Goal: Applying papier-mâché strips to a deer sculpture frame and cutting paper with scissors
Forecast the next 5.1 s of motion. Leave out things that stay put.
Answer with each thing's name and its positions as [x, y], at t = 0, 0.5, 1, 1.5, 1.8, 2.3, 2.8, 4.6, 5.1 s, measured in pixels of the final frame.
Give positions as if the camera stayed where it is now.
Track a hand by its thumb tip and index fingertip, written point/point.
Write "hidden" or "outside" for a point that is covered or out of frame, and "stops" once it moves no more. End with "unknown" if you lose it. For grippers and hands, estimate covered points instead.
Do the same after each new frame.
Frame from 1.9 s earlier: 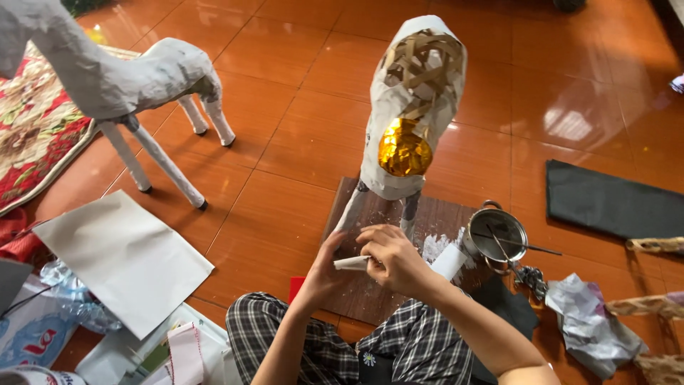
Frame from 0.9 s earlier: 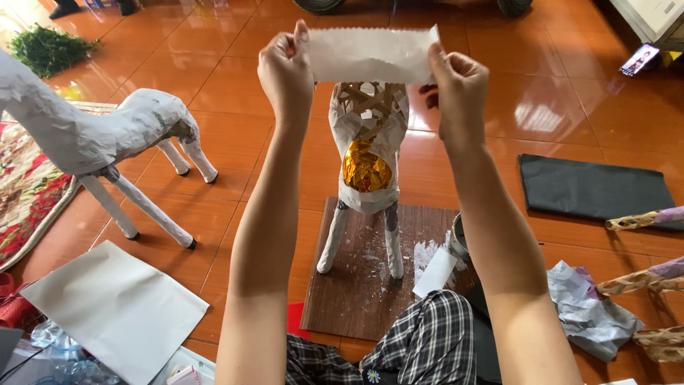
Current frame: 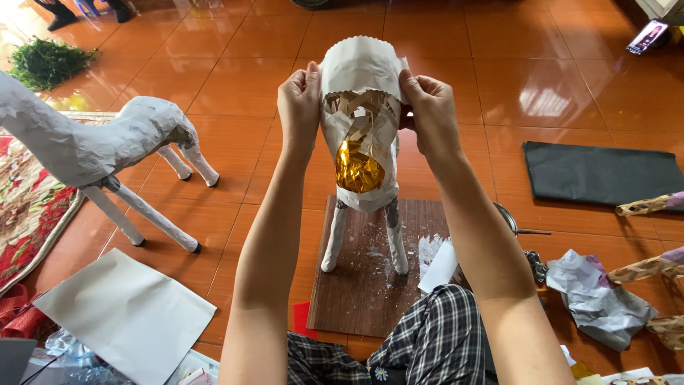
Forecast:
white paper strip with zigzag edges: hidden hidden hidden hidden hidden hidden outside [382, 312] [358, 299]
left hand: [313, 63]/[319, 93] [327, 76]/[330, 84] [311, 88]/[331, 59] [296, 172]/[304, 161] [282, 294]/[285, 287] outside outside [367, 330]/[373, 325] [367, 333]/[356, 311]
right hand: [405, 73]/[399, 94] [404, 76]/[394, 93] [410, 75]/[391, 50] unknown

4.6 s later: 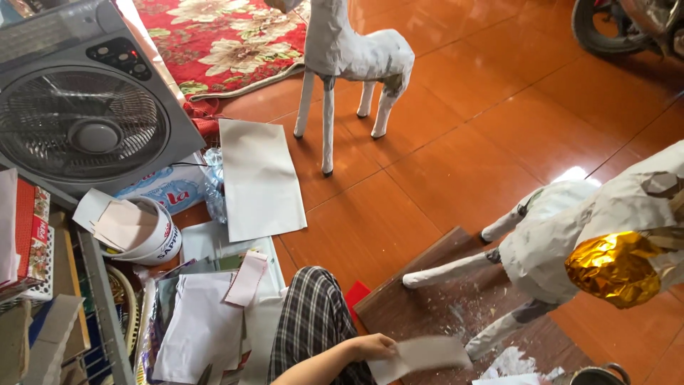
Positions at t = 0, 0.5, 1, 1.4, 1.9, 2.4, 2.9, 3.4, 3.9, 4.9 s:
white paper strip with zigzag edges: [420, 356] [406, 325] [412, 330] [421, 336] [427, 323] [428, 328] [430, 318] [426, 331] [426, 328] [454, 314]
thin glue brush: hidden hidden outside outside [452, 315] [440, 322] [436, 327] [469, 292] [479, 296] outside
left hand: [396, 356]/[402, 357] [392, 357]/[394, 331] [405, 359]/[408, 338] [409, 349]/[412, 333] [412, 351]/[411, 334] [411, 340]/[413, 342] [410, 322]/[412, 322] [408, 337]/[409, 338] [410, 332]/[402, 330] [452, 297]/[446, 289]

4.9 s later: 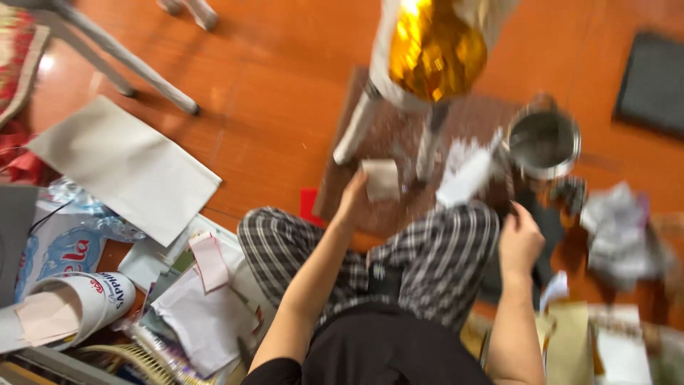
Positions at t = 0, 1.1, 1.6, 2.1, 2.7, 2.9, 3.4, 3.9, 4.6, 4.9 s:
white paper strip with zigzag edges: [381, 180] [377, 185] [383, 194] [387, 198] [405, 191] [403, 197] [429, 207] [426, 155] outside outside
thin glue brush: [509, 187] hidden hidden [542, 166] stops
left hand: [368, 169]/[364, 160] [364, 191]/[373, 182] [371, 198]/[379, 193] [370, 195]/[391, 204] outside outside [403, 228]/[419, 161] [350, 163]/[349, 153] outside outside
right hand: [509, 217]/[512, 202] [391, 204]/[384, 194] [393, 208]/[383, 196] [405, 200]/[400, 194] [430, 201]/[424, 196] [429, 203]/[423, 196] [425, 203]/[418, 195] [524, 161]/[528, 153] outside outside

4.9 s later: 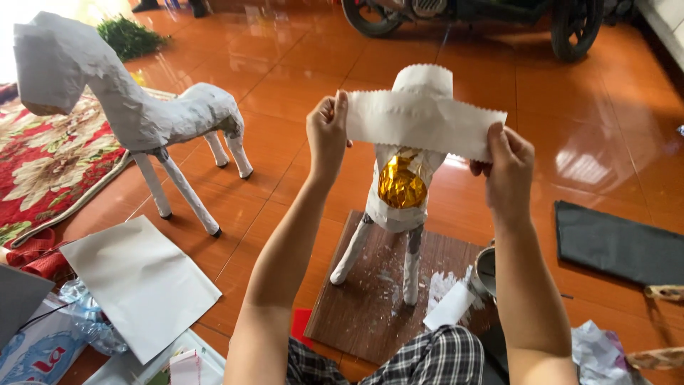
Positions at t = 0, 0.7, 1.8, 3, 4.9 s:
thin glue brush: [493, 289] [493, 289] [493, 289] hidden [485, 311]
left hand: [340, 95]/[347, 118] [381, 106]/[385, 120] [367, 118]/[381, 109] [197, 350]/[197, 355] [185, 375]/[173, 375]
right hand: [499, 127]/[480, 148] [461, 128]/[445, 132] [453, 141]/[461, 126] [420, 302]/[417, 294] [492, 314]/[486, 310]

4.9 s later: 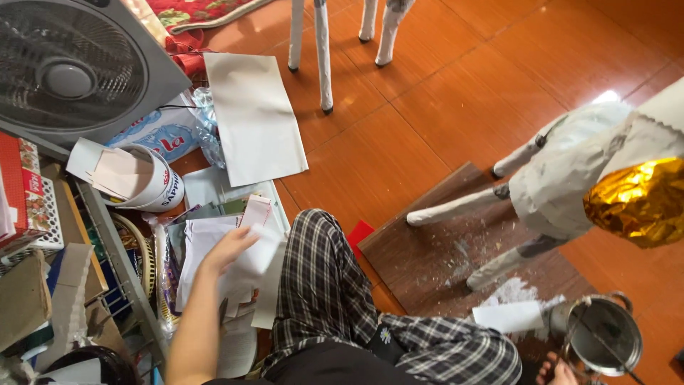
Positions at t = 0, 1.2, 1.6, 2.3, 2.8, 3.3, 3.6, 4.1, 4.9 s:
white paper strip with zigzag edges: [269, 287] [432, 270] [425, 263] [427, 270] [427, 273] [427, 276] [436, 274] [452, 272] [637, 231]
thin glue brush: [566, 344] [454, 268] [437, 305] [455, 250] [457, 258] [587, 345] [591, 349] stops
left hand: [267, 234]/[256, 228] [421, 282]/[414, 282] [411, 268]/[405, 273] [418, 275]/[410, 276] [421, 280]/[410, 280] [423, 266]/[429, 275] [430, 264]/[440, 275] [450, 288]/[456, 263] [585, 94]/[566, 141]
right hand: [567, 349]/[561, 341] [448, 308]/[451, 289] [436, 344]/[434, 328] [451, 278]/[449, 268] [450, 288]/[449, 277] [568, 363]/[574, 354] [539, 333]/[555, 317] [464, 287]/[460, 281] outside

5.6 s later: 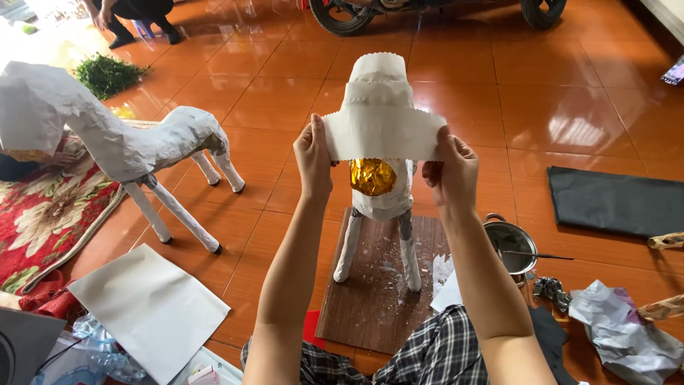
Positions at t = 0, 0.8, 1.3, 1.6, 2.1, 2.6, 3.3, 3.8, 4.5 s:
white paper strip with zigzag edges: [382, 135] [367, 142] [360, 148] [367, 145] [377, 140] [432, 115] hidden hidden [315, 168]
white paper strip with zigzag edges: hidden hidden hidden hidden hidden hidden outside outside [392, 304]
left hand: [313, 116]/[330, 137] [328, 122]/[344, 119] [334, 130]/[340, 125] [335, 142]/[332, 118] [356, 161]/[358, 147] [376, 147]/[362, 116] outside outside [386, 325]/[385, 320]
right hand: [449, 130]/[438, 151] [417, 142]/[406, 140] [397, 149]/[408, 136] [405, 157]/[418, 130] [404, 164]/[396, 155] [445, 176]/[428, 145] [438, 294]/[434, 289] [426, 308]/[423, 301] [472, 258]/[478, 256]

